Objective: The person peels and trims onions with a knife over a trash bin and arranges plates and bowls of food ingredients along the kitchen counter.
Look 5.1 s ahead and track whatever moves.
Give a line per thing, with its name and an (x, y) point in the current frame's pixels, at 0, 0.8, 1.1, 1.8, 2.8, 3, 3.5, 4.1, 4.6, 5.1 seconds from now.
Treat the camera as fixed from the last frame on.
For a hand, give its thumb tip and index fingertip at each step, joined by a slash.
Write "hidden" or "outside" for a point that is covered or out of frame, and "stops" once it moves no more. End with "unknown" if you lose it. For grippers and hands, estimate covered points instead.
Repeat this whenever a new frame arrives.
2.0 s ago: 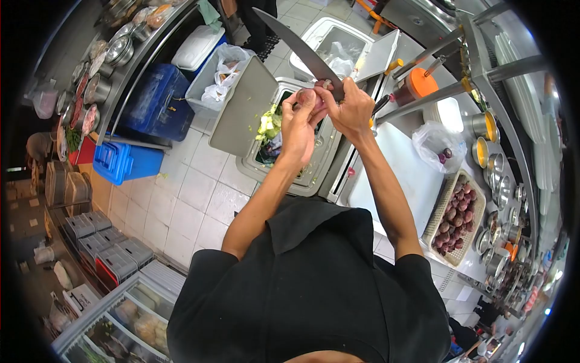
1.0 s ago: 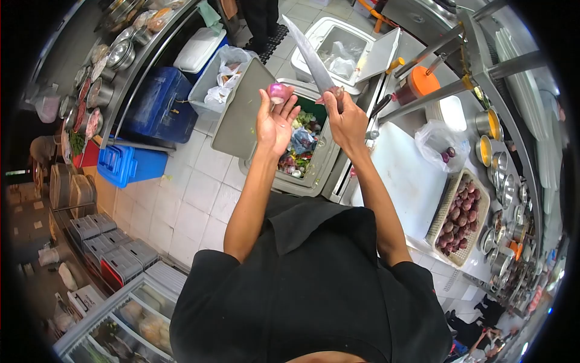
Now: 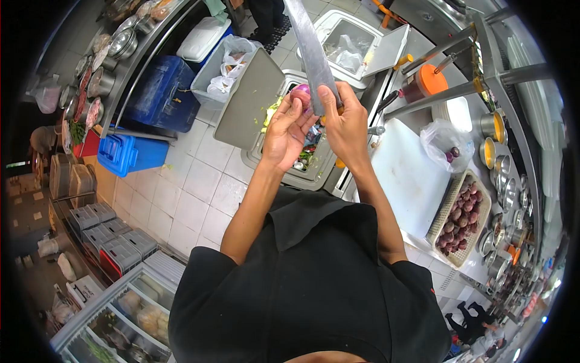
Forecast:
large knife with yellow handle: (316, 64) (343, 66) (324, 65) (322, 68) (351, 78) (358, 76) (348, 69) (339, 68) (331, 68) (350, 73)
red onion: (301, 96) (312, 106) (310, 105) (316, 113) (304, 109) (316, 108) (309, 106) (324, 106) (325, 108) (320, 111)
left hand: (290, 98)/(301, 92) (306, 105)/(310, 84) (311, 114)/(311, 88) (312, 114)/(317, 94) (308, 99)/(323, 93) (319, 100)/(336, 99) (318, 99)/(323, 89) (330, 109)/(328, 92) (333, 118)/(327, 89) (331, 111)/(330, 94)
right hand: (323, 87)/(323, 90) (340, 95)/(344, 93) (333, 96)/(336, 86) (330, 96)/(337, 88) (358, 117)/(366, 101) (365, 116)/(370, 101) (357, 109)/(368, 98) (344, 105)/(358, 89) (340, 109)/(351, 90) (370, 110)/(373, 105)

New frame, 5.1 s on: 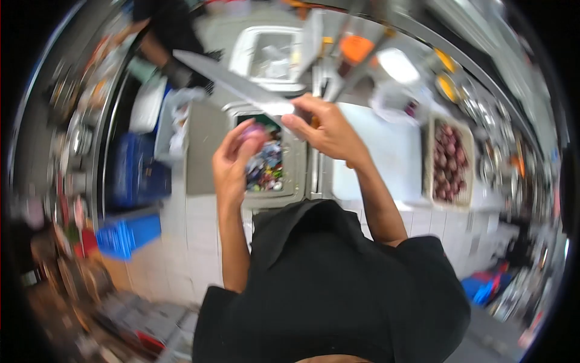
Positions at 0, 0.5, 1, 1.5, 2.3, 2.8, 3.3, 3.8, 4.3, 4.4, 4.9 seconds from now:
large knife with yellow handle: (256, 94) (373, 159) (389, 154) stops
red onion: (254, 137) (336, 179) (371, 157) (375, 163) stops
steel bowl of brown meat: hidden (489, 148) (489, 148) (489, 148) (489, 148) (489, 148) (489, 148) (487, 146) (493, 134) (494, 132) (497, 130)
steel bowl of white tofu strips: hidden (497, 160) (497, 160) (497, 160) (497, 160) (497, 160) (497, 160) (497, 160) (503, 156) (504, 154) (509, 150)
left hand: (254, 136)/(251, 120) (351, 189)/(353, 175) (394, 162)/(390, 151) (485, 255)/(486, 248) (516, 205)/(514, 199) (503, 204)/(500, 200) (503, 179)/(500, 175) (482, 143)/(478, 138) (490, 133)/(486, 130) (490, 131)/(487, 127) (498, 139)/(493, 141)
right hand: (285, 118)/(291, 110) (380, 167)/(381, 165) (420, 227)/(417, 225) (478, 239)/(476, 228) (527, 190)/(528, 185) (557, 163)/(555, 161) (559, 159)/(556, 163) (498, 161)/(498, 158) (499, 160)/(498, 159) (499, 158)/(498, 159) (498, 148)/(497, 150)

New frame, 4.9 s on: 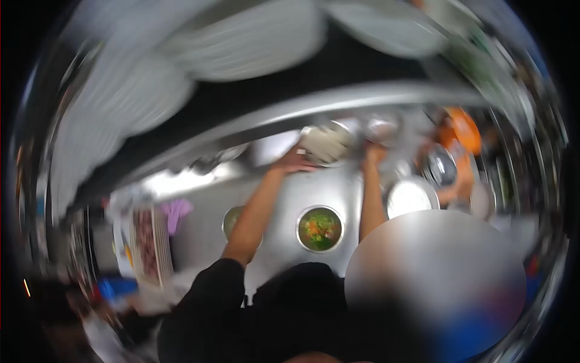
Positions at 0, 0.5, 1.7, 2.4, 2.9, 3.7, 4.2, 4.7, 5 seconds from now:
steel bowl of white tofu strips: (326, 143) (326, 143) (326, 143) (326, 143) (326, 143) (295, 174) (358, 144) (374, 124) (374, 124)
steel bowl with pink meat: (381, 128) (236, 196) (182, 330) (178, 300) (192, 303) (193, 280) (191, 292) (189, 298) (195, 316)
white plate: hidden hidden (72, 183) (256, 196) (282, 184) (282, 184) (338, 149) (368, 127) (368, 127)
empty steel bowl: (381, 103) (381, 103) (381, 103) (381, 103) (381, 103) (381, 103) (381, 103) (343, 91) (329, 88)
left hand: (302, 137)/(312, 143) (210, 215)/(222, 204) (188, 340)/(191, 340) (180, 311)/(184, 309) (196, 315)/(199, 314) (197, 295)/(200, 294) (196, 305)/(199, 305) (195, 313)/(200, 312) (207, 329)/(210, 327)
right hand: (371, 135)/(372, 140) (266, 206)/(266, 203) (57, 193)/(54, 185) (251, 217)/(256, 207) (364, 151)/(377, 153) (313, 165)/(322, 160) (369, 152)/(366, 160) (354, 98)/(352, 87) (339, 88)/(340, 82)

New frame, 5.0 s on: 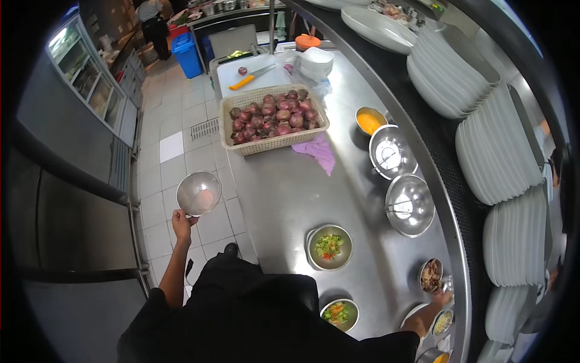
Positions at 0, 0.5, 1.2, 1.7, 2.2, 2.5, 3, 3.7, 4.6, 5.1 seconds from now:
steel bowl with pink meat: (198, 193) (192, 196) (199, 277) (207, 316) (212, 318) (175, 291) (144, 218) (133, 230) (171, 43) (201, 6)
empty steel bowl: (446, 286) (447, 311) outside hidden hidden hidden hidden hidden hidden hidden
left hand: (182, 206)/(185, 209) (175, 207)/(179, 211) (223, 268)/(223, 264) (215, 326)/(216, 318) (195, 315)/(199, 312) (163, 292)/(166, 291) (131, 228)/(135, 230) (131, 229)/(136, 233) (164, 49)/(165, 51) (195, 10)/(196, 12)
right hand: (442, 286)/(446, 286) (454, 307)/(455, 309) outside outside outside outside (235, 320)/(237, 322) (189, 102)/(194, 100) (195, 45)/(198, 45) (210, 27)/(212, 28)

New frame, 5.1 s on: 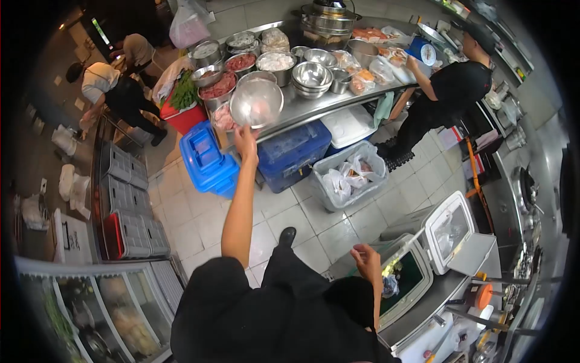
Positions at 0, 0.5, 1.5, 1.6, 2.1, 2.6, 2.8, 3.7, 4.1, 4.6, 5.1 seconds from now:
large knife with yellow handle: (433, 350) (433, 350) (433, 350) (433, 350) (442, 341) (442, 361) (453, 355) (457, 316) stops
red onion: (428, 355) (428, 355) (428, 355) (428, 355) (433, 353) (441, 358) (444, 358) (442, 332) (442, 329) stops
steel bowl with pink meat: (256, 103) (258, 82) hidden hidden hidden hidden hidden hidden hidden hidden hidden
left hand: (246, 121)/(248, 123) (237, 103)/(252, 97) (428, 358)/(439, 349) (426, 362)/(437, 352) (434, 354)/(434, 349) (439, 362)/(443, 349) outside/(446, 348) (438, 338)/(445, 321) (439, 335)/(446, 318) stops
right hand: (353, 248)/(355, 247) (354, 242)/(357, 243) outside outside (438, 348)/(440, 350) outside outside (452, 332)/(450, 332) (452, 330)/(450, 328) (450, 332)/(453, 328) (447, 335)/(452, 328)

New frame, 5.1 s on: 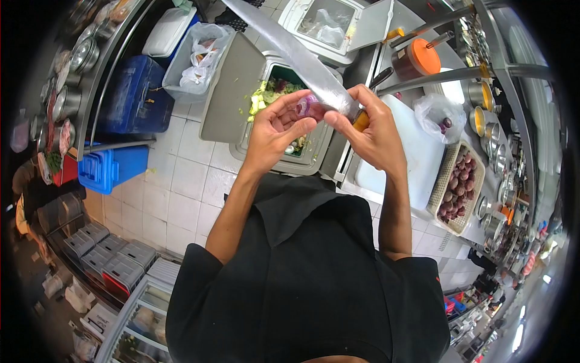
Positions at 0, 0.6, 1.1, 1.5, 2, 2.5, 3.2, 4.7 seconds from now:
large knife with yellow handle: (310, 69) (297, 73) (300, 66) (307, 70) (295, 75) (299, 71) (293, 66) (286, 75)
red onion: (309, 108) (301, 110) (302, 111) (299, 110) (295, 115) (294, 111) (288, 115) (282, 112)
left hand: (314, 121)/(309, 90) (307, 119)/(300, 94) (291, 114)/(296, 98) (291, 118)/(291, 97) (285, 125)/(294, 103) (288, 122)/(287, 102) (292, 131)/(286, 94) (293, 130)/(283, 90)
right hand: (327, 117)/(344, 102) (320, 114)/(337, 103) (308, 129)/(334, 92) (309, 128)/(337, 97) (300, 135)/(327, 103) (304, 127)/(331, 102) (306, 107)/(323, 97) (294, 135)/(313, 112)

